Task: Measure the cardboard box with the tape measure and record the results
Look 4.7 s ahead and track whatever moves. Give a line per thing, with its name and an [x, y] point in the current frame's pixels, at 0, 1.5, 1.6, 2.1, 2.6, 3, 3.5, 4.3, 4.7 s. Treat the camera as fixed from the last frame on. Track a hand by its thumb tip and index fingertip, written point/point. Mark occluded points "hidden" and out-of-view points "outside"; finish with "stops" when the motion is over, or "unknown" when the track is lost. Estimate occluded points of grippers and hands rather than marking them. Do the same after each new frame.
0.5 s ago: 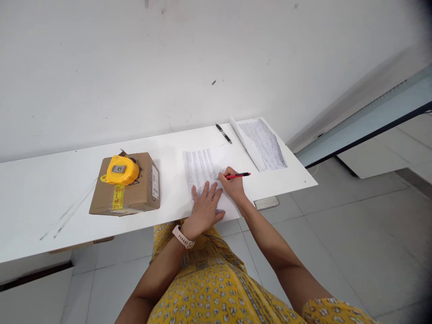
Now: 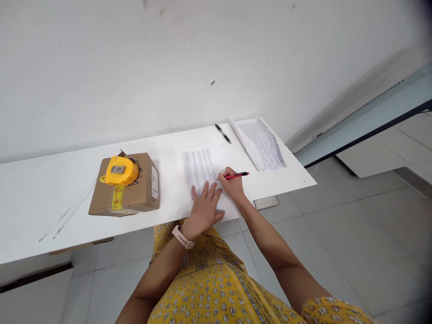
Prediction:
yellow tape measure: [121, 170] [121, 170] [129, 171] [149, 244] [144, 265] [107, 293] [138, 247] [78, 260] [65, 208]
red and black pen: [235, 176] [215, 190] stops
left hand: [223, 209]/[221, 190] [151, 183]/[142, 167] [136, 177]/[117, 161] [115, 290]/[131, 221] [117, 322]/[115, 248] outside/[105, 276] [88, 282]/[118, 245] [7, 320]/[67, 244] [31, 214]/[74, 198]
right hand: [221, 175]/[228, 180] [229, 175]/[219, 166] [226, 172]/[217, 162] [138, 236]/[137, 239] [126, 243]/[140, 239] [126, 162]/[137, 163] [119, 163]/[125, 163] [126, 161]/[141, 171] [137, 206]/[143, 210]

